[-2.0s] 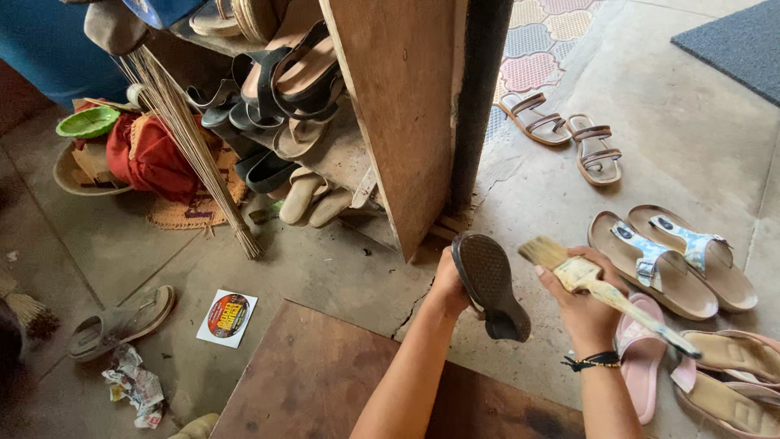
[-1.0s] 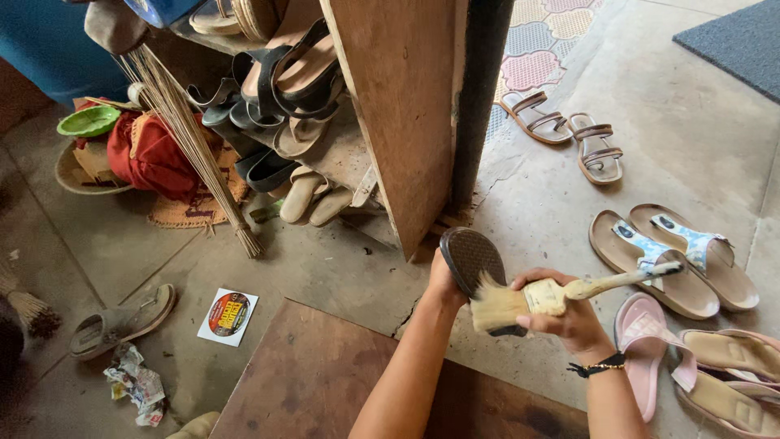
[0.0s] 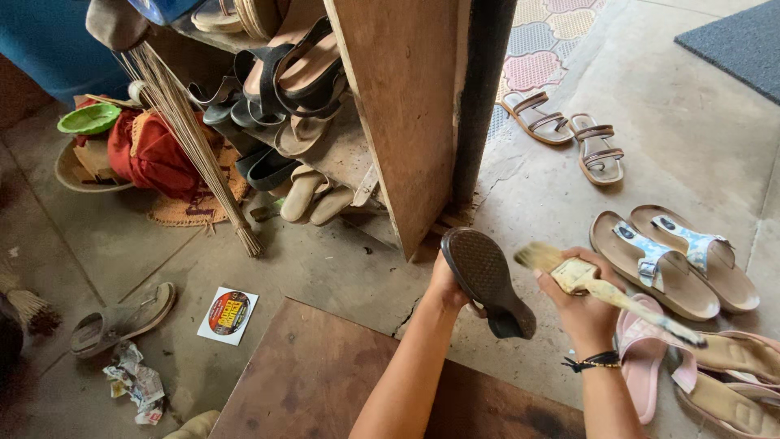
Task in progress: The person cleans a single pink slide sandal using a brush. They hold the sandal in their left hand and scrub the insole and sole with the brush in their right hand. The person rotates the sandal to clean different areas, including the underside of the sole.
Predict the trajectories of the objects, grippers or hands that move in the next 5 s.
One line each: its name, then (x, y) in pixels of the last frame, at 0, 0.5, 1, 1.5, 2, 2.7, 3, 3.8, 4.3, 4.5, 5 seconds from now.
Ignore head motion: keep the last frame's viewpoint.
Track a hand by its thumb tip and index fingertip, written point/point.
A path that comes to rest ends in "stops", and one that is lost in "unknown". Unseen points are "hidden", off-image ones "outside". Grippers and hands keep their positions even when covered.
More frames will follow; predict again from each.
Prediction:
pink slide sandal with black sole: (489, 282) (487, 279) (476, 270) (477, 268) (474, 267) (484, 260) (495, 253) (490, 274) (494, 261) (498, 254) (492, 237)
wooden-handled paintbrush: (589, 283) (583, 279) (571, 282) (578, 282) (584, 278) (593, 280) (576, 284) (526, 303) (532, 299) (535, 295) (553, 288)
left hand: (463, 235)/(476, 235) (460, 235)/(474, 237) (445, 229)/(464, 229) (446, 227)/(460, 226) (438, 230)/(451, 227) (427, 234)/(443, 226) (418, 223)/(446, 221) (488, 241)/(485, 222) (492, 239)/(466, 232) (493, 240)/(497, 236) (488, 230)/(475, 195)
right hand: (538, 279)/(561, 259) (534, 280)/(554, 259) (526, 298)/(535, 273) (533, 295)/(547, 275) (543, 282)/(564, 269) (571, 265)/(560, 267) (569, 258)/(549, 263) (503, 303)/(498, 299) (506, 301)/(500, 290) (510, 300)/(503, 282) (528, 272)/(530, 295)

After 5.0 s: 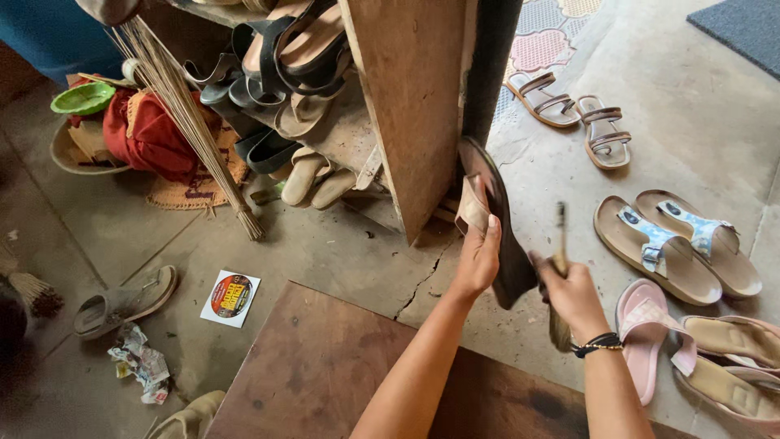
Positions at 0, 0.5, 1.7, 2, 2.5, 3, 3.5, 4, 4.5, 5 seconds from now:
pink slide sandal with black sole: (497, 222) (484, 215) (482, 230) (489, 231) (552, 251) (548, 258) (557, 257) (499, 247) (490, 236) (484, 230)
wooden-handled paintbrush: (559, 273) (590, 264) (621, 269) (599, 262) (607, 267) (617, 266) (638, 272) (634, 260) (561, 252) (539, 261)
left hand: (494, 214)/(481, 178) (497, 221)/(480, 184) (433, 208)/(468, 194) (451, 201)/(484, 201) (553, 284)/(548, 278) (533, 248)/(505, 235) (534, 267)/(532, 250) (480, 235)/(473, 227) (476, 206)/(451, 224) (473, 205)/(452, 218)
right hand: (534, 257)/(535, 280) (611, 250)/(585, 222) (584, 270)/(589, 248) (565, 255)/(569, 238) (570, 250)/(569, 245) (579, 251)/(584, 255) (602, 246)/(600, 237) (678, 250)/(628, 238) (580, 241)/(559, 241) (533, 266)/(525, 244)

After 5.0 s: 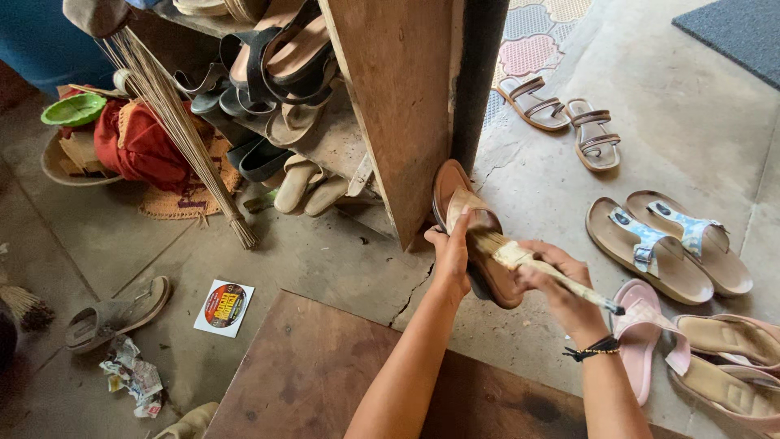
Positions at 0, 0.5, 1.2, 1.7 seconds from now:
pink slide sandal with black sole: (477, 234) (492, 237) (491, 238) (498, 246)
left hand: (465, 209)/(445, 222) (487, 217)/(467, 223) (468, 211)/(464, 218) (467, 219)/(475, 221)
right hand: (525, 269)/(518, 247) (538, 262)/(523, 254) stops

